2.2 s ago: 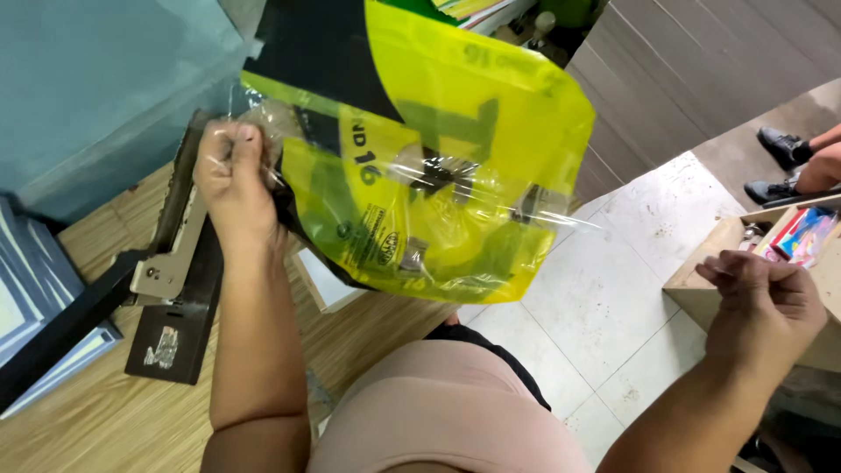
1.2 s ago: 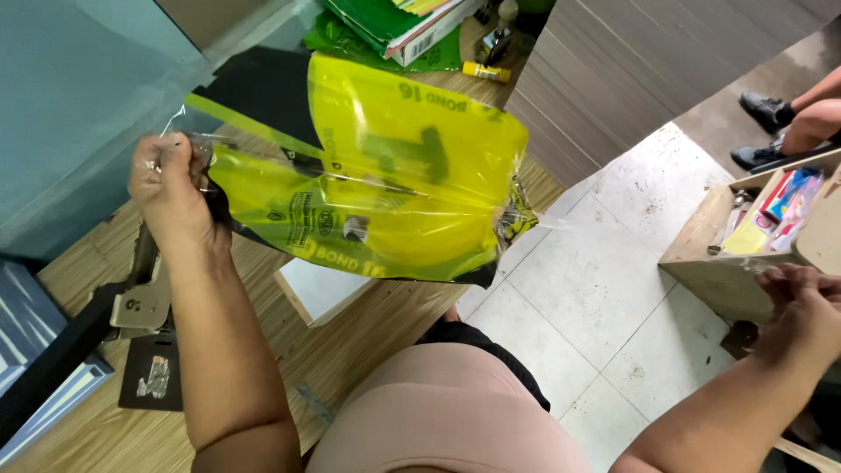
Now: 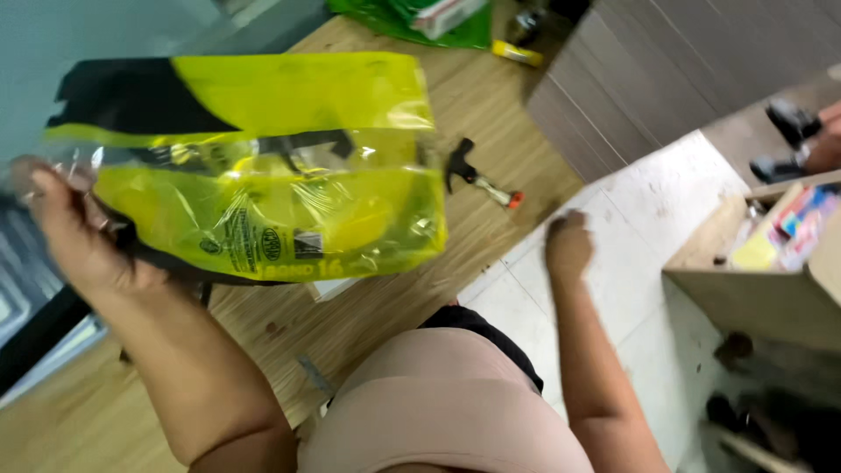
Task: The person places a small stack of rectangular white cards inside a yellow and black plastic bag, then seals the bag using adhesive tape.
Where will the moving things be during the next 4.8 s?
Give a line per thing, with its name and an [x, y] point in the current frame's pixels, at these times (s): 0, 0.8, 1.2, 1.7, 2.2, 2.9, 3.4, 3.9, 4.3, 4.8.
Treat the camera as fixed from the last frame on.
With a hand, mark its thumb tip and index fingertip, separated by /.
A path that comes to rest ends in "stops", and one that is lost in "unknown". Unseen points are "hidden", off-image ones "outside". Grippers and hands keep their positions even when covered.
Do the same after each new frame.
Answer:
yellow and black plastic bag: [256, 168] [214, 281] outside outside outside outside outside outside outside [200, 424]
left hand: [46, 173]/[64, 203] outside/[31, 384] outside outside outside outside outside outside outside [230, 454]/[253, 465]
right hand: [563, 221]/[570, 218] [379, 241]/[348, 218] [249, 423]/[198, 415] outside outside outside outside outside outside/[171, 460] [231, 465]/[242, 456]

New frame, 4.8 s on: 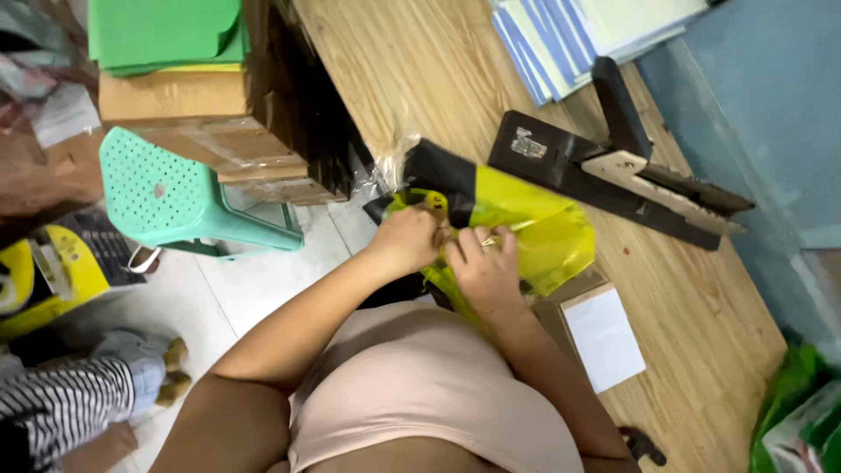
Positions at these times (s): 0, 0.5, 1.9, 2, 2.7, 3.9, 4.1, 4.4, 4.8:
yellow and black plastic bag: [486, 217] [500, 238] [470, 197] [474, 198] [509, 221] [542, 258] [553, 262] [556, 249] [490, 187]
left hand: [440, 226]/[426, 244] [440, 236]/[435, 228] [502, 240]/[509, 222] [503, 247]/[515, 228] [535, 270]/[559, 260] [529, 303]/[513, 285] [567, 293]/[544, 276] [562, 265]/[524, 252] [481, 192]/[452, 191]
right hand: [451, 242]/[453, 250] [454, 257]/[457, 265] [514, 235]/[523, 212] [506, 243]/[523, 218] [593, 255]/[592, 259] outside outside [590, 422]/[596, 441] [579, 339]/[584, 308]

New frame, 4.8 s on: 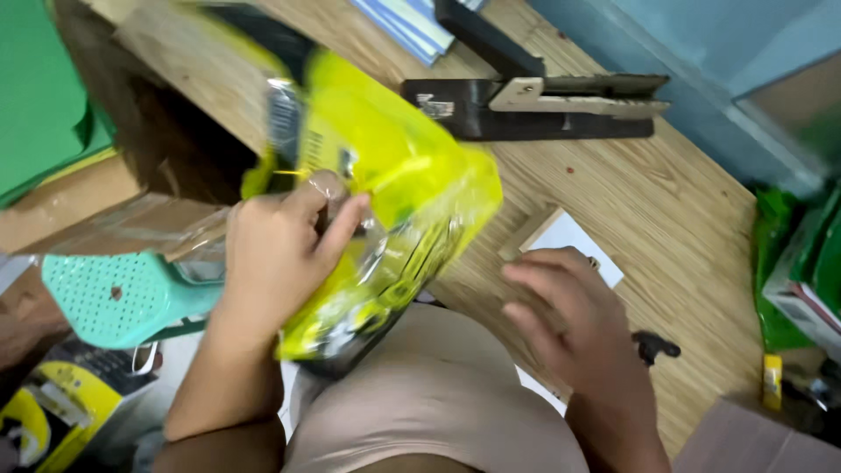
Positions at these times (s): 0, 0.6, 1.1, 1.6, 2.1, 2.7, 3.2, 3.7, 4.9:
yellow and black plastic bag: [368, 191] [397, 179] [394, 194] [390, 183] [412, 211] [364, 173] [309, 165] [404, 160] [594, 393]
left hand: [361, 200]/[333, 210] [415, 186]/[433, 183] [434, 200]/[451, 189] [444, 228]/[444, 234] [465, 262]/[462, 260] [395, 205]/[410, 222] [366, 203]/[356, 191] [420, 213]/[428, 214] [555, 467]/outside
right hand: [507, 304]/[505, 270] [480, 244]/[476, 233] [494, 243]/[499, 213] [508, 262]/[445, 263] [477, 295]/[491, 252] [515, 296]/[492, 292] [525, 296]/[487, 287] [462, 242]/[513, 223] outside

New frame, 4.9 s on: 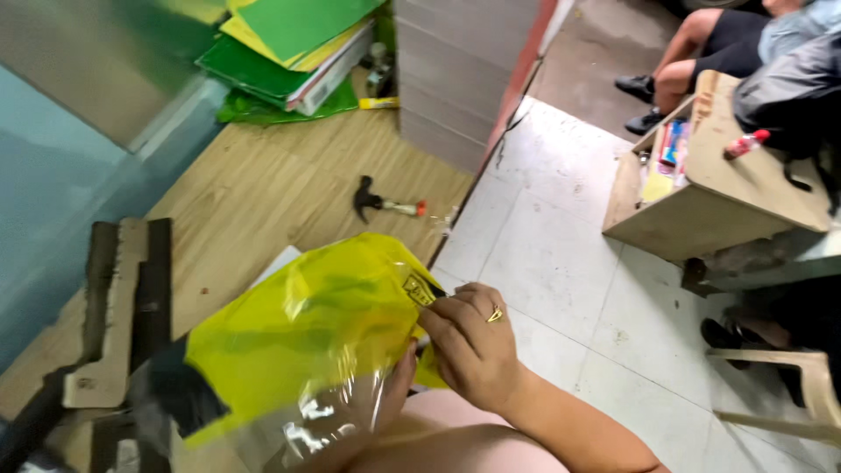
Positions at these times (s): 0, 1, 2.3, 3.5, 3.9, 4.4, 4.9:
yellow and black plastic bag: [309, 342] [756, 404] outside outside outside outside outside
left hand: [414, 330]/[414, 320] [805, 439]/[784, 437] outside outside outside outside outside
right hand: [434, 333]/[424, 313] outside outside outside outside outside outside

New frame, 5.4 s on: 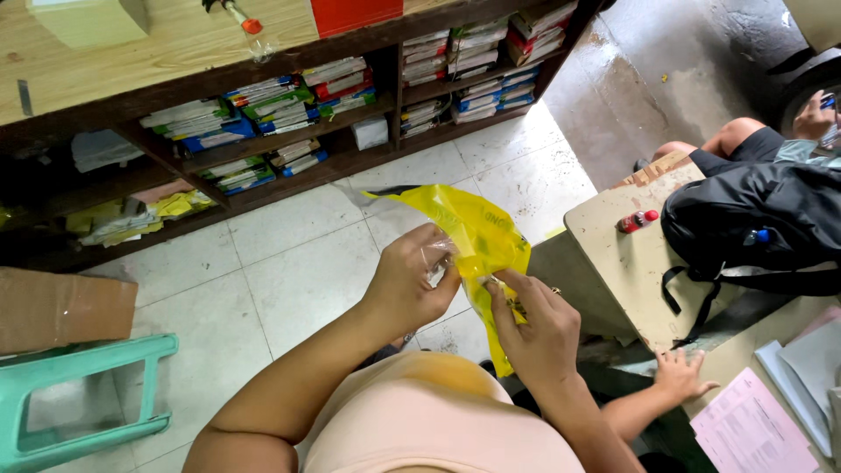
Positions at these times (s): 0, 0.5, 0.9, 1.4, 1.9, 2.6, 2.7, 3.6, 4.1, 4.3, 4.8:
yellow and black plastic bag: [473, 243] [426, 247] [425, 266] [370, 244] [76, 141] outside outside outside outside outside outside
left hand: [460, 261]/[462, 266] [457, 298]/[447, 293] [453, 313]/[444, 315] [416, 288]/[400, 299] [127, 226]/[130, 217] outside outside outside outside outside outside
right hand: [495, 286]/[493, 275] [484, 294]/[485, 307] [487, 299]/[487, 305] [452, 263]/[450, 258] [135, 208]/[150, 206] outside outside outside outside outside outside

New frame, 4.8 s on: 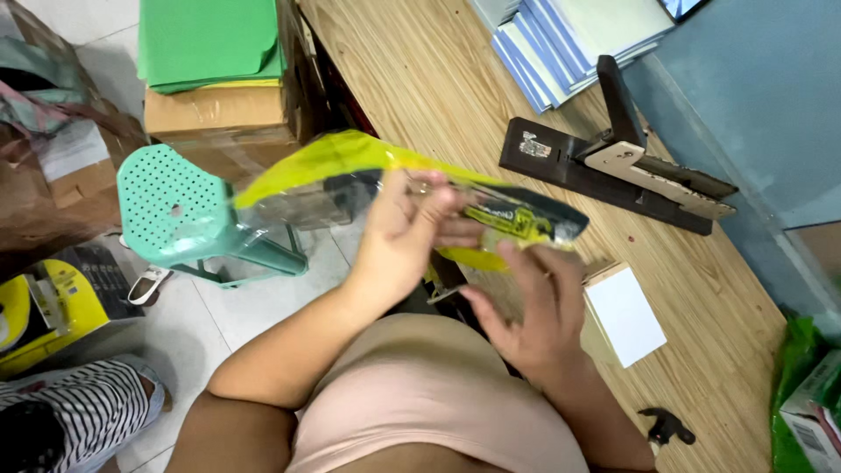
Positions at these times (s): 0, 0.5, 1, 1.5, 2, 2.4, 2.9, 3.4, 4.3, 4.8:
yellow and black plastic bag: [401, 197] [408, 223] [344, 189] [384, 203] [382, 242] [379, 253] [390, 216] [365, 227] [376, 227] [392, 232]
left hand: [448, 192]/[444, 187] [373, 192]/[362, 181] [387, 180]/[380, 159] [449, 233]/[430, 186] [472, 245]/[473, 249] [473, 230]/[445, 262] [440, 241]/[441, 254] [427, 246]/[423, 251] [406, 237]/[407, 252] [412, 269]/[417, 251]
right hand: [466, 289]/[509, 246] [787, 255]/[754, 269] [581, 312]/[547, 316] [513, 225]/[515, 240] [530, 222]/[528, 249] [524, 225]/[524, 259] [480, 257]/[463, 247] [458, 274]/[449, 265] [437, 279]/[425, 271] [442, 292]/[430, 287]

